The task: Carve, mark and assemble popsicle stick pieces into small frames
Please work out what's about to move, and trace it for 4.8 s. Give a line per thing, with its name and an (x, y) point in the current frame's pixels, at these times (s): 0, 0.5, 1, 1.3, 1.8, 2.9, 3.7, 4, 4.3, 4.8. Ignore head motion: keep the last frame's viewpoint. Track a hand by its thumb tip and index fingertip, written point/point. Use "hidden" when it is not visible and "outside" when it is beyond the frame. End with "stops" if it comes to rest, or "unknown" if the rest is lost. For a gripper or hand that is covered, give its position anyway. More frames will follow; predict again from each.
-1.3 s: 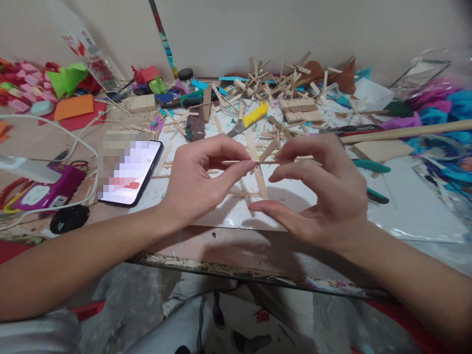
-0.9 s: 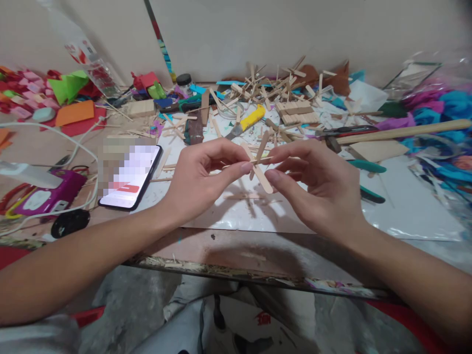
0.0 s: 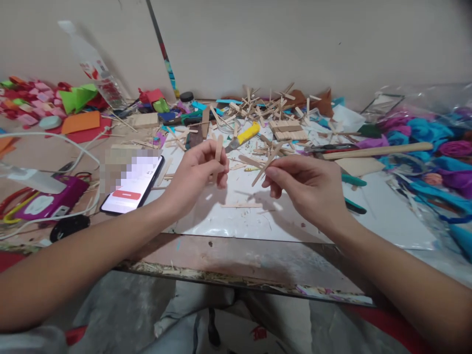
crossed popsicle stick frame: (264, 166) (256, 175) (259, 173) (276, 162) (272, 172) (269, 181) (252, 195) (245, 204) (245, 200) (251, 198)
notched popsicle stick: (218, 157) (223, 168) (226, 159) (235, 157) (253, 170) (252, 182) (235, 197) (231, 208) (230, 200) (236, 196)
left hand: (231, 170)/(225, 166) (253, 177)/(241, 184) (245, 175)/(249, 164) (237, 171)/(253, 168) (240, 174)/(252, 171) (241, 179)/(257, 176) (246, 169)/(246, 167) (248, 175)/(245, 170) (250, 177)/(248, 177) (251, 181)/(251, 178)
right hand: (264, 170)/(267, 180) (257, 181)/(255, 188) (262, 177)/(259, 182) (278, 162)/(278, 168) (277, 170)/(274, 174) (272, 179)/(271, 186) (256, 192)/(254, 198) (249, 200)/(246, 207) (250, 199)/(245, 204) (259, 195)/(249, 194)

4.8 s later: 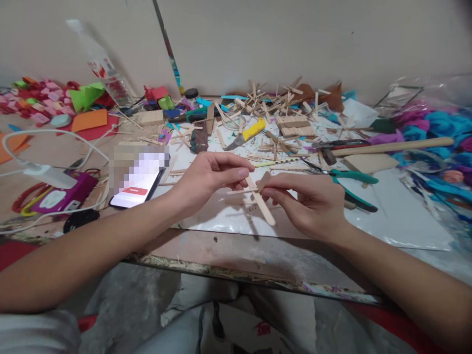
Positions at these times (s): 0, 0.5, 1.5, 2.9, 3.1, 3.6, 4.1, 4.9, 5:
crossed popsicle stick frame: (257, 194) (255, 196) (257, 183) (259, 190) (261, 187) (259, 190) (257, 197) (252, 198) (252, 198)
notched popsicle stick: (242, 192) (240, 191) (247, 180) (246, 180) (249, 179) (246, 192) (242, 199) (249, 202) (248, 202)
left hand: (257, 176)/(257, 174) (257, 175)/(258, 174) (259, 165)/(252, 155) (261, 188)/(253, 177) (264, 190)/(254, 172) (259, 192)/(262, 181) (259, 191)/(257, 190) (257, 173)/(254, 186) (256, 174)/(253, 186)
right hand: (264, 191)/(255, 190) (261, 193)/(253, 192) (264, 187)/(262, 178) (265, 193)/(258, 198) (271, 191)/(258, 192) (276, 192)/(260, 194) (276, 199)/(257, 198) stops

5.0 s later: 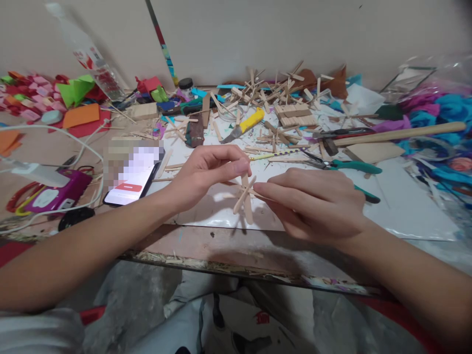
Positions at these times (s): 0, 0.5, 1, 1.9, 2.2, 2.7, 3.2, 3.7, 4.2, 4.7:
crossed popsicle stick frame: (247, 193) (245, 198) (246, 200) (246, 202) (247, 199) (252, 194) (257, 186) (248, 167) (247, 163) (257, 195)
notched popsicle stick: (243, 197) (240, 202) (245, 206) (233, 200) (233, 202) (243, 207) (248, 198) (242, 172) (243, 169) (248, 206)
left hand: (251, 166)/(249, 180) (258, 173)/(251, 183) (261, 178)/(254, 186) (262, 178)/(257, 188) (262, 179)/(256, 185) (256, 176)/(249, 171) (255, 167)/(245, 168) (251, 163)/(242, 156) (251, 161)/(247, 155) (261, 191)/(256, 190)
right hand: (270, 195)/(253, 196) (266, 203)/(250, 207) (260, 202)/(253, 202) (250, 201)/(252, 217) (249, 201)/(257, 215) (258, 186)/(259, 189) (260, 176)/(260, 188) (257, 172)/(255, 180) (260, 173)/(254, 176) (260, 186)/(258, 191)

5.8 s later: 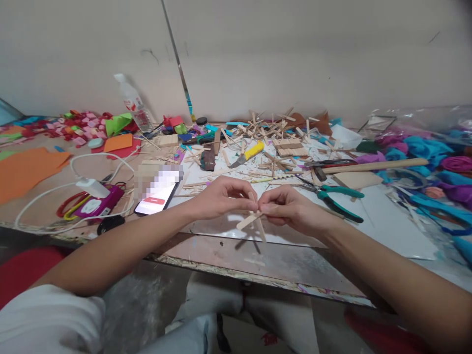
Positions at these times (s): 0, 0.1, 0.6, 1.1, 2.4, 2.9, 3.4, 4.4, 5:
crossed popsicle stick frame: (257, 215) (263, 208) (272, 165) (262, 175) hidden hidden (265, 178) (254, 166) (271, 160)
notched popsicle stick: (248, 220) (254, 217) (234, 161) (248, 174) (245, 175) (248, 175) (252, 177) (240, 165) hidden
left hand: (265, 210)/(257, 209) (265, 204)/(257, 205) (234, 165)/(234, 164) (244, 173)/(244, 176) (248, 176)/(248, 174) (249, 173)/(250, 176) (254, 178)/(254, 178) (240, 167)/(239, 169) (209, 150)/(204, 137)
right hand: (261, 207)/(265, 214) (261, 205)/(264, 212) (277, 168)/(280, 165) (265, 177)/(266, 176) unknown

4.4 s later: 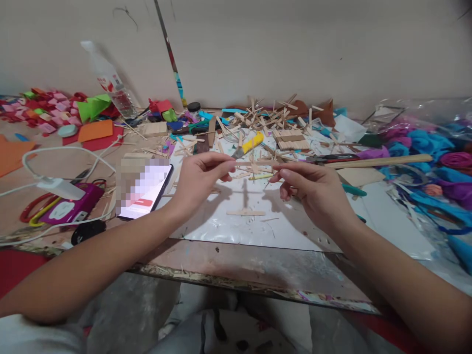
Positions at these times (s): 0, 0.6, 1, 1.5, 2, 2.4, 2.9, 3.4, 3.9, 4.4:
crossed popsicle stick frame: (255, 165) (275, 157) (281, 159) (277, 161) (278, 159) (284, 158) (286, 158) hidden hidden hidden
loose notched popsicle stick: (246, 213) (246, 213) (246, 213) (254, 217) (238, 203) hidden hidden hidden hidden hidden
left hand: (239, 166)/(238, 168) (202, 145)/(196, 128) (221, 154)/(220, 148) (251, 225)/(251, 221) (235, 200)/(234, 203) (246, 179)/(251, 170) (228, 167)/(228, 167) (200, 149)/(187, 164) (202, 192)/(200, 183) (209, 153)/(211, 150)
right hand: (276, 174)/(273, 172) (275, 176)/(272, 179) (290, 185)/(279, 181) (290, 177)/(279, 172) (292, 181)/(287, 185) (303, 169)/(301, 173) (311, 163)/(308, 167) (210, 181)/(217, 172) (207, 191)/(206, 181) (223, 155)/(221, 146)

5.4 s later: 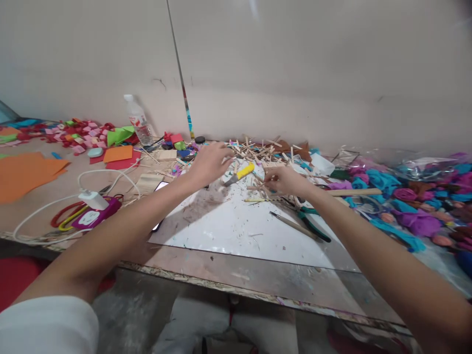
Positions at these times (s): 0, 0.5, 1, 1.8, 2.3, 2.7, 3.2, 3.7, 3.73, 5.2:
banded bundle of popsicle sticks: (276, 171) (276, 171) (276, 171) (276, 170) (268, 187) (250, 194) (252, 204) (249, 196) (249, 196) (238, 196)
right hand: (261, 184)/(261, 180) (267, 164)/(266, 164) (275, 162)/(278, 156) (274, 163)/(277, 161) (270, 176)/(270, 171) (275, 189)/(272, 195) (250, 213)/(254, 210) (263, 205)/(262, 210) (263, 204)/(262, 210) (272, 189)/(276, 179)

